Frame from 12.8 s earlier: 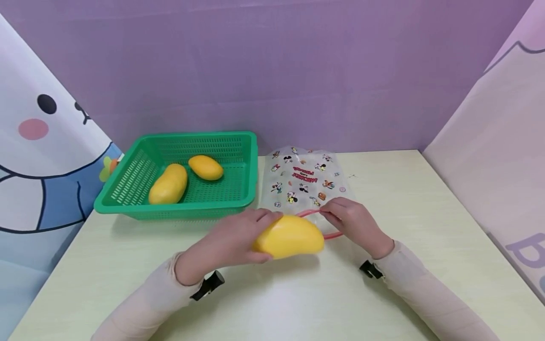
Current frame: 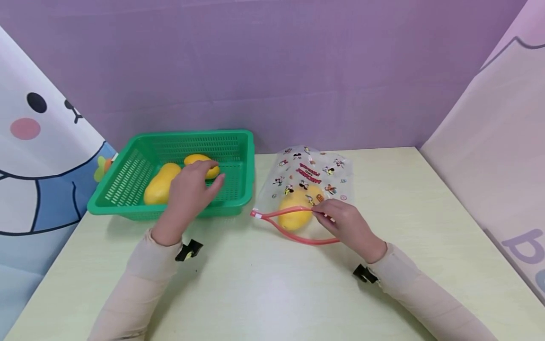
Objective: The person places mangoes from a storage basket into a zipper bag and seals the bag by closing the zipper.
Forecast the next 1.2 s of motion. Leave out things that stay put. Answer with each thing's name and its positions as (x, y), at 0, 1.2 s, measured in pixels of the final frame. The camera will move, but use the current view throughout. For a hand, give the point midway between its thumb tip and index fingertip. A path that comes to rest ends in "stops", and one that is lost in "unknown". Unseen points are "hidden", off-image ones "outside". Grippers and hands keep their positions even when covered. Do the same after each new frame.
left hand: (219, 171) (182, 167)

